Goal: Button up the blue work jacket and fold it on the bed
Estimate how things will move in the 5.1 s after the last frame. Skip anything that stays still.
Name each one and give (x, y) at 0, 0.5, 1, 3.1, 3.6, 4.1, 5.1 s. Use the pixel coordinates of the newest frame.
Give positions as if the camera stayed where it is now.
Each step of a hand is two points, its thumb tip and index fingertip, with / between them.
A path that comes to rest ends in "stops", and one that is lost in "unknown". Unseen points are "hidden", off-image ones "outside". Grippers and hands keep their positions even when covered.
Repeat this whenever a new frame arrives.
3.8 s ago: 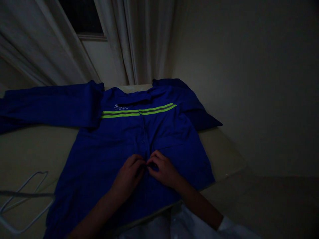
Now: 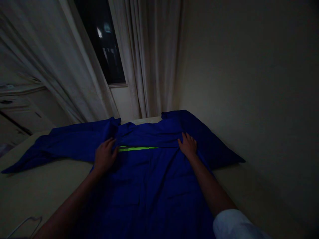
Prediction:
blue work jacket with green stripes: (149, 181) (149, 179) (150, 178) (146, 153) (143, 209) (192, 205) hidden
right hand: (179, 139)/(183, 133) (179, 139)/(181, 134) (187, 131)/(181, 135) (194, 142)/(199, 139) (219, 198)/(208, 178) (257, 169)/(252, 141) (161, 199)/(157, 177)

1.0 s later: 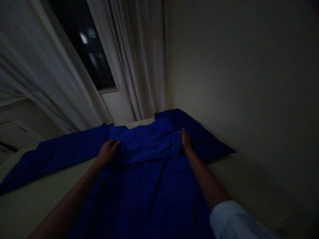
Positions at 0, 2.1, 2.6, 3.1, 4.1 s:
blue work jacket with green stripes: (147, 181) (140, 156) (140, 214) (187, 202) hidden
blue work jacket with green stripes: (57, 154) (57, 154) (57, 154) (57, 154) (48, 157)
left hand: (121, 144)/(119, 142) (94, 174)/(88, 173) unknown
right hand: (179, 129)/(175, 133) (186, 139)/(191, 136) (211, 191)/(201, 172) (241, 158)/(235, 132) (158, 201)/(153, 179)

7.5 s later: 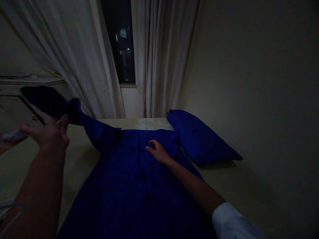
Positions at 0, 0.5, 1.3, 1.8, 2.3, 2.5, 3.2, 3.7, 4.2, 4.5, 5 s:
blue work jacket with green stripes: hidden (146, 179) (153, 168) (147, 166) (146, 176) (145, 176) (145, 178) (145, 177) (144, 179) stops
right hand: (147, 147)/(147, 143) (177, 128)/(176, 127) (226, 164)/(228, 162) (224, 164)/(224, 164) (222, 165)/(223, 165) (220, 161)/(220, 160) (150, 212)/(154, 204) (147, 209)/(143, 195) (144, 207)/(146, 196) (144, 207)/(146, 198) (143, 207)/(143, 199)

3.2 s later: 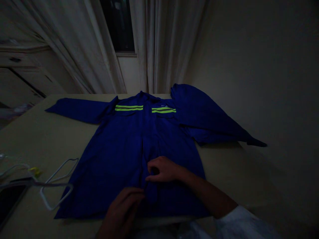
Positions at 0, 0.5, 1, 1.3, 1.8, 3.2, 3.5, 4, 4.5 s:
left hand: (139, 203)/(145, 197) (132, 204)/(142, 196) (132, 212)/(143, 200) (132, 213)/(142, 201) (130, 210)/(140, 204) (130, 206)/(139, 204) (129, 210)/(138, 205) (129, 212)/(138, 205) (130, 212)/(139, 205)
right hand: (146, 182)/(150, 175) (143, 179)/(140, 167) (140, 177)/(143, 168) (141, 177)/(143, 170) (140, 177)/(140, 170) (144, 154)/(142, 154) (144, 152)/(142, 152) (144, 150)/(142, 150) (144, 147)/(141, 148)

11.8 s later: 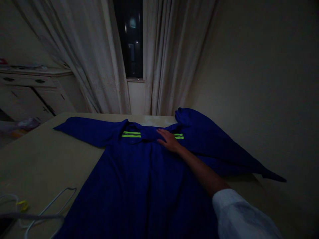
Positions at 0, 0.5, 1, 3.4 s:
blue work jacket with green stripes: (145, 181) (143, 182) (143, 182) (144, 171)
right hand: (157, 143)/(155, 136) (227, 138)/(229, 139) (254, 166)/(269, 167) (181, 154)/(177, 148)

